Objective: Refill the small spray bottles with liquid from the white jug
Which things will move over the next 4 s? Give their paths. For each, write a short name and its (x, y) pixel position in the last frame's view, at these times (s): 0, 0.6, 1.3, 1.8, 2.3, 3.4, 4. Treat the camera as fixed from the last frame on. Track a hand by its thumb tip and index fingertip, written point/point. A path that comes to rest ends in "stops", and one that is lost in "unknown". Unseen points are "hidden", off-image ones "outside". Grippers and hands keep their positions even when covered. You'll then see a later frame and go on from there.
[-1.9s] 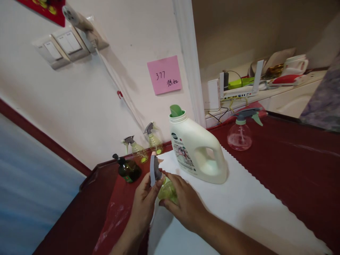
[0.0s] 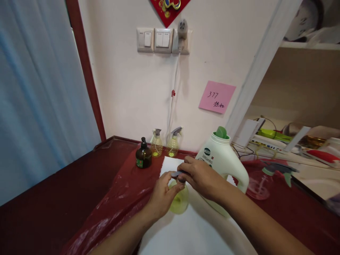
yellow spray bottle with gray trigger: (179, 196) (181, 196) (180, 195) (179, 196) (179, 196) (192, 210) (288, 212)
left hand: (183, 183)/(183, 180) (186, 183)/(182, 181) (186, 184)/(182, 181) (185, 185)/(184, 181) (183, 184)/(185, 177) (169, 168)/(166, 165) (172, 169)/(167, 166)
right hand: (180, 174)/(181, 179) (180, 175)/(182, 179) (180, 175)/(182, 179) (180, 175)/(182, 179) (180, 175)/(181, 178) (183, 235)/(193, 199) (277, 210)/(290, 203)

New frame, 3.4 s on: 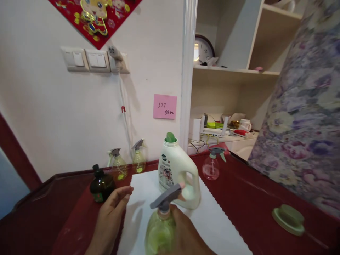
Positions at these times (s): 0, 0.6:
yellow spray bottle with gray trigger: (161, 227) (230, 184)
right hand: outside/(161, 214) (224, 187)/(230, 178)

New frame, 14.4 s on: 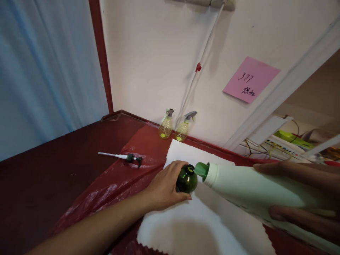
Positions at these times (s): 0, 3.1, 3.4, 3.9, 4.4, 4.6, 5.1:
white jug with green spout: hidden (269, 205) (267, 207) (242, 167) (236, 164) (239, 166) (239, 166)
left hand: (191, 201)/(189, 166) (192, 199)/(190, 165) (190, 196)/(188, 164) (186, 191)/(186, 163) (185, 188)/(184, 161) (187, 189)/(184, 159) (166, 174)/(167, 148)

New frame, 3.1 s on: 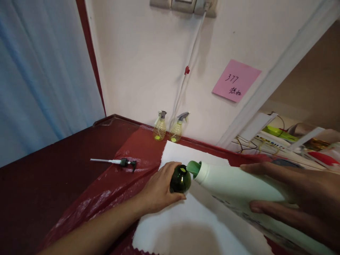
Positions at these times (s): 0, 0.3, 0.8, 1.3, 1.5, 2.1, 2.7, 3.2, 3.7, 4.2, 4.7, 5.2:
white jug with green spout: (255, 198) (254, 201) (233, 164) (229, 161) (234, 164) stops
black pump head with white tube: (124, 163) (124, 163) (124, 163) (124, 163) (124, 163) (124, 163) (125, 160) (165, 121) (191, 139) (183, 160) stops
left hand: (186, 199)/(184, 166) (185, 197)/(181, 165) (181, 192)/(179, 164) (180, 189)/(178, 162) (181, 190)/(178, 161) (160, 177)/(160, 151) (122, 161)/(127, 160) (165, 125)/(157, 114) (189, 142)/(182, 134) (183, 165)/(179, 156) (182, 166)/(180, 159) (184, 170)/(181, 159)
right hand: (249, 197)/(238, 170) (255, 196)/(249, 168) (247, 162)/(256, 151) (248, 168)/(260, 159) (231, 184)/(239, 171) (179, 184)/(182, 164) (178, 184)/(182, 165) (179, 184)/(183, 164) stops

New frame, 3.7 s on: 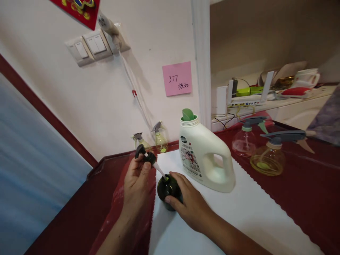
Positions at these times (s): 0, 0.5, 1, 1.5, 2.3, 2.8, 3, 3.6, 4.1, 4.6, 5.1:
black pump head with white tube: (148, 157) (160, 174) stops
left hand: (149, 160)/(146, 154) (162, 178)/(160, 171) (164, 180)/(163, 172) (167, 182)/(164, 172) (166, 180)/(166, 168) (165, 180)/(166, 173) (169, 180)/(162, 171) (167, 181)/(168, 175) (167, 178)/(166, 174) (170, 178)/(167, 171) (173, 180)/(167, 170)
right hand: (170, 197)/(170, 174) (170, 198)/(169, 173) (169, 197)/(169, 173) (170, 198)/(169, 172) (172, 189)/(169, 168) (162, 172)/(153, 169) (161, 173)/(152, 171) (163, 171)/(155, 169) stops

